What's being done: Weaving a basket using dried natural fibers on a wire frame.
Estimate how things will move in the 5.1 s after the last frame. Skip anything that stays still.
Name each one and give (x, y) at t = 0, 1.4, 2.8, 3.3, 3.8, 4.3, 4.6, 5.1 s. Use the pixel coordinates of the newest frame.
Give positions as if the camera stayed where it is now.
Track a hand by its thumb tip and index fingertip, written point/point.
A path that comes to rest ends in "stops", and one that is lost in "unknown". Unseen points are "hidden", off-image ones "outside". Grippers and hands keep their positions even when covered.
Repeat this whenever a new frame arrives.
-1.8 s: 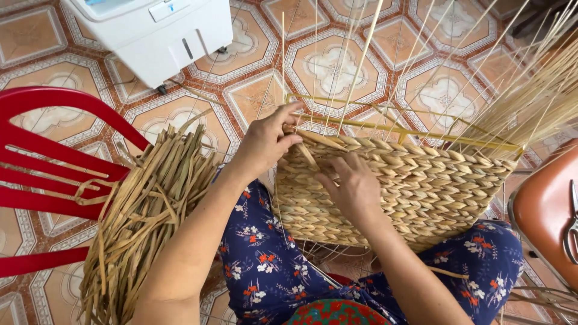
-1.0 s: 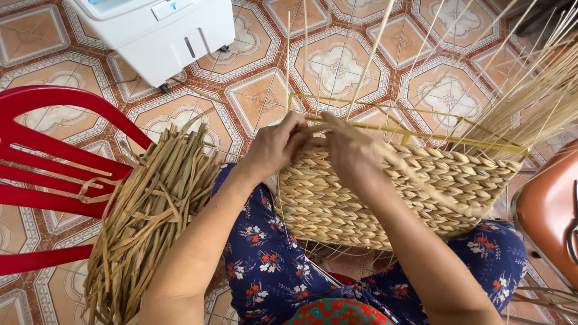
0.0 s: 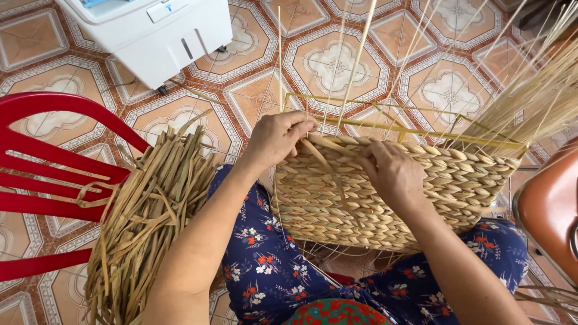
pale dried fiber strand: (334, 176) (355, 199) (361, 192) (361, 192) (361, 192) (361, 192) (361, 192) (371, 201)
long tan dried fiber strand: hidden hidden hidden hidden (125, 206) (223, 169) (305, 221) (367, 202)
left hand: (310, 126)/(311, 125) (317, 130)/(316, 129) (278, 165)/(276, 153) (206, 172)/(207, 164) (145, 182)/(140, 182) (241, 155)/(239, 153) (394, 220)/(391, 212) (327, 139)/(323, 131)
right hand: (360, 159)/(370, 154) (330, 151)/(334, 144) (489, 197)/(474, 189) (489, 198)/(478, 189) (489, 202)/(477, 195) (488, 201)/(500, 186) (448, 218)/(448, 205) (504, 207)/(508, 200)

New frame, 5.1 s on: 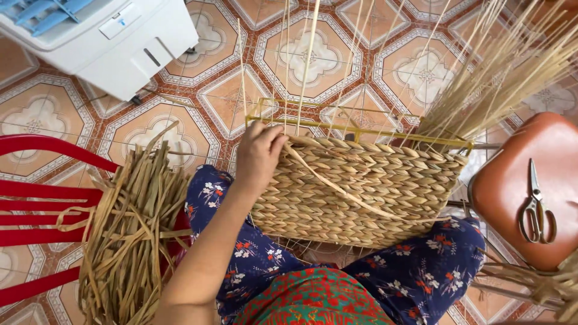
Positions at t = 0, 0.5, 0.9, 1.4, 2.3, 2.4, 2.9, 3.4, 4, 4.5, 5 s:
pale dried fiber strand: (341, 191) (300, 164) (289, 148) (320, 146) (331, 137) (331, 139) (330, 182) (315, 162) (333, 116) (313, 153) (331, 174)
long tan dried fiber strand: (326, 197) (386, 172) (388, 169) (400, 176) (372, 147) (379, 127) (390, 178) (401, 168) (410, 119) (392, 146) (404, 182)
left hand: (285, 136)/(281, 129) (277, 141)/(275, 137) (281, 135)/(279, 131) (300, 140)/(299, 139) (302, 136)/(298, 136) (302, 137)/(298, 137) (307, 135)/(306, 133) (295, 136)/(295, 122) (310, 133)/(304, 129) (310, 131)/(312, 127) (322, 134)/(325, 132)
right hand: (455, 189)/(457, 182) (291, 137)/(297, 131) (288, 140)/(296, 133) (321, 139)/(319, 134) (339, 157)/(335, 149) (341, 160)/(344, 132) (336, 155)/(345, 145) (320, 174)/(331, 155) (332, 153)/(329, 143) (341, 138)/(335, 140) (337, 155)/(345, 145)

